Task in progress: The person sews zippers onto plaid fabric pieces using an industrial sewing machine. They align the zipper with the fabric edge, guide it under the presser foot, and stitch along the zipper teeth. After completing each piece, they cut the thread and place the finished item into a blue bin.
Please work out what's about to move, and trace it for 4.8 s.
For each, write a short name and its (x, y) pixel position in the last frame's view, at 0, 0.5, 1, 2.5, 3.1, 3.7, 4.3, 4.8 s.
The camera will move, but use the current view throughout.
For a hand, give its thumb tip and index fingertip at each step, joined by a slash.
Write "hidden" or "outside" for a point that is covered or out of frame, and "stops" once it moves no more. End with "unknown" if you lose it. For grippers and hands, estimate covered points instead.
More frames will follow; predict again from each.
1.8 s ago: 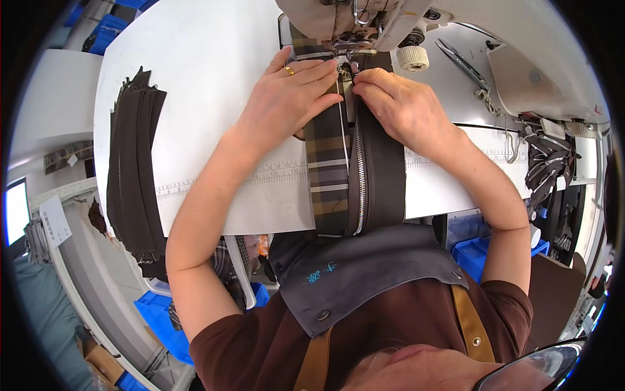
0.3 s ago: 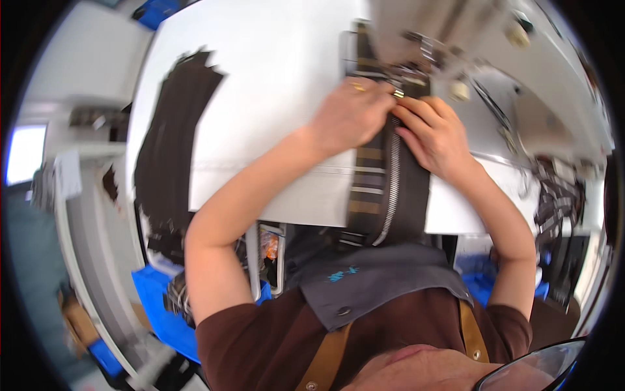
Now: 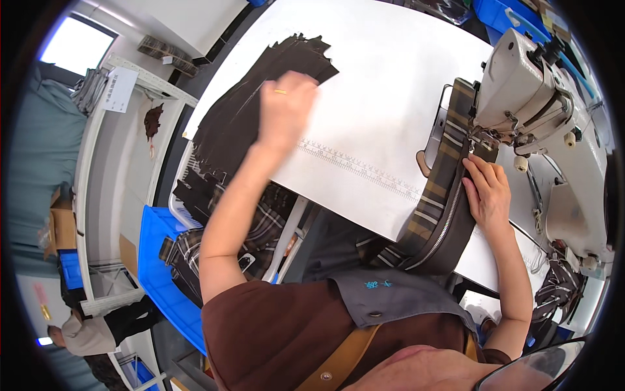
plaid fabric panel with zipper and brown lining: (444, 195) (445, 196) (439, 209) (444, 216) (447, 212) (444, 209) stops
dark brown lining strip: hidden (241, 128) (354, 169) (411, 196) (414, 197) (409, 196) (411, 195) (412, 192)
left hand: (317, 102)/(312, 95) (284, 82)/(274, 81) (342, 187)/(347, 168) (437, 156)/(454, 147) (439, 178)/(460, 157) (437, 175)/(459, 153) stops
right hand: (466, 179)/(467, 159) (465, 178)/(466, 159) (463, 177)/(465, 161) (451, 186)/(460, 166) (456, 186)/(473, 158) (539, 226)/(560, 191) unknown

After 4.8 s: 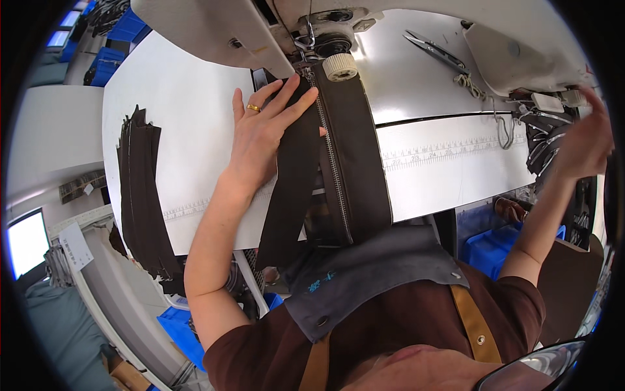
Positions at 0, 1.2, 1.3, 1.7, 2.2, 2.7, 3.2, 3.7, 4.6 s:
dark brown lining strip: (296, 171) (299, 169) (300, 169) (303, 170) (302, 173) (306, 174) (300, 165) (295, 163) (313, 177)
left hand: (317, 130)/(316, 90) (318, 128)/(319, 91) (318, 127)/(319, 91) (314, 127)/(320, 91) (302, 127)/(320, 97) (298, 128)/(321, 97) (284, 115)/(315, 81) (309, 126)/(292, 78) (326, 241)/(322, 218)
right hand: (559, 105)/(539, 66) (330, 77)/(331, 69) (334, 76)/(338, 69) (329, 54)/(332, 66) (321, 76)/(325, 69) (324, 76)/(323, 68) (338, 66)/(328, 51) (362, 102)/(338, 70) (361, 221)/(342, 198)

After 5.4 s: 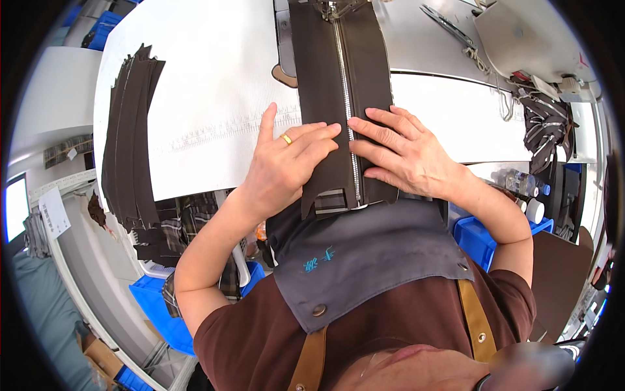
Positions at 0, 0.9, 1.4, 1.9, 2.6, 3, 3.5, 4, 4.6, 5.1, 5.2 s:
plaid fabric panel with zipper and brown lining: (353, 103) (354, 98) (354, 95) (354, 66) (349, 106) (348, 89) (343, 62) (342, 64) (324, 65) (327, 55) (330, 56)
dark brown lining strip: (319, 103) (324, 109) (324, 107) (329, 107) (305, 23) (308, 24) (301, 11) (301, 11) hidden hidden hidden
left hand: (311, 155)/(329, 147) (324, 53)/(337, 42) (328, 80)/(331, 45) (342, 86)/(332, 42) (332, 68)/(332, 38) (323, 61)/(330, 46) (318, 42)/(322, 31) (319, 38)/(322, 27) (321, 28)/(322, 22) stops
right hand: (370, 170)/(353, 145) (372, 180)/(348, 154) (374, 173)/(350, 149) (374, 166)/(350, 143) (371, 98)/(345, 81) (365, 67)/(336, 53) (375, 34)/(363, 21) (339, 39)/(337, 28) (343, 83)/(339, 53) (354, 66)/(342, 57) (355, 83)/(346, 74)

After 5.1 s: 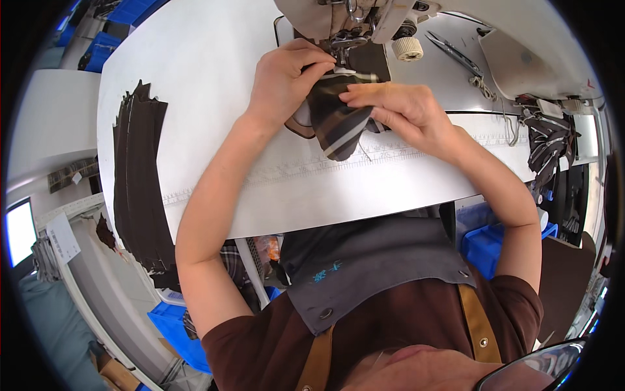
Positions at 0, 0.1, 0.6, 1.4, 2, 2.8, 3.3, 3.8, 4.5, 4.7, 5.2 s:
plaid fabric panel with zipper and brown lining: (337, 96) (339, 96) (330, 124) (349, 105) (345, 98) (309, 107) (328, 101) (287, 137) (281, 142) (278, 143) (273, 128)
dark brown lining strip: hidden hidden hidden hidden hidden hidden hidden (241, 142) (235, 189) (232, 189) (256, 183)
metal thread snips: (454, 53) (454, 53) (454, 53) (454, 53) (454, 53) (454, 53) (454, 53) (445, 48) (355, 170) (363, 143) (418, 114)
left hand: (327, 63)/(328, 59) (329, 63)/(330, 60) (325, 65)/(328, 59) (312, 80)/(332, 71) (313, 72)/(329, 66) (298, 76)/(314, 66) (293, 81)/(301, 67) (309, 194)/(313, 188) (311, 228)/(317, 216) (307, 228)/(311, 220) (229, 152)/(251, 140)
right hand: (366, 111)/(353, 100) (366, 126)/(357, 116) (341, 140)/(326, 95) (376, 86)/(346, 68) (370, 78)/(346, 63) (350, 79)/(337, 70) (354, 62)/(349, 42) (452, 61)/(455, 46) (372, 165)/(375, 153) (375, 139)/(379, 128) (349, 203)/(317, 177)

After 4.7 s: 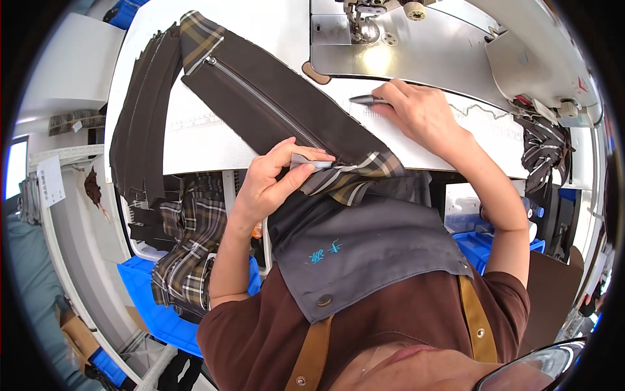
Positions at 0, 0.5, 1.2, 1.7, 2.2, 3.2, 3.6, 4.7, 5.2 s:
plaid fabric panel with zipper and brown lining: (285, 112) (284, 94) (189, 308) (189, 308) (189, 308) hidden hidden hidden hidden
dark brown lining strip: (242, 113) (264, 121) hidden hidden hidden hidden hidden hidden hidden
metal thread snips: (371, 100) (486, 61) stops
plaid fabric panel with open slot: hidden hidden (193, 266) (193, 266) (207, 265) (225, 222) (279, 122) (320, 66) (358, 61)
left hand: (305, 166)/(311, 160) (248, 81)/(269, 81) (156, 280)/(132, 279) (207, 180)/(187, 173) (211, 192)/(211, 188) unknown
right hand: (382, 104)/(387, 94) (348, 161)/(322, 125) (468, 54)/(464, 39) (472, 58)/(469, 47) (466, 52)/(467, 46) (302, 136)/(297, 9) (369, 56)/(357, 44) (359, 87)/(346, 72) (394, 64)/(378, 47)

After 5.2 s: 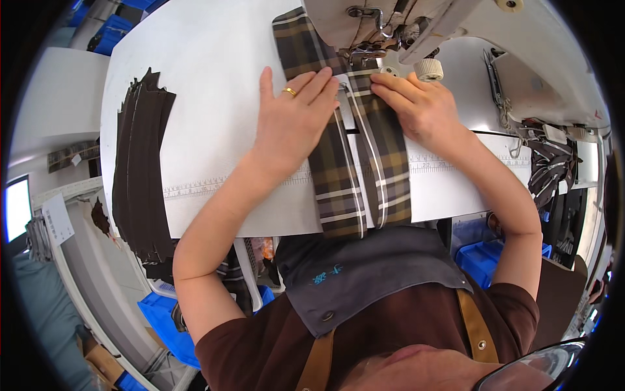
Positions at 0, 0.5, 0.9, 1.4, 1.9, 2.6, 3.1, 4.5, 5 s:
plaid fabric panel with open slot: (353, 137) (358, 135) (362, 132) (366, 135) (367, 146) (374, 150) (364, 140) (351, 154) (350, 151)
brown zipper with metal teeth: hidden hidden hidden hidden hidden (540, 174) (428, 186) (370, 144) (368, 151)
left hand: (328, 102)/(332, 81) (337, 111)/(338, 93) (350, 120)/(343, 89) (357, 119)/(354, 87) (332, 107)/(335, 80) (347, 117)/(357, 90) (399, 251)/(400, 251) (335, 99)/(342, 88) (334, 101)/(343, 87)
right hand: (392, 98)/(374, 83) (403, 94)/(402, 90) (405, 81)/(404, 56) (385, 106)/(390, 68) (453, 158)/(461, 138) (542, 170)/(547, 160) (450, 146)/(448, 125) (378, 98)/(373, 88) (375, 105)/(367, 91)

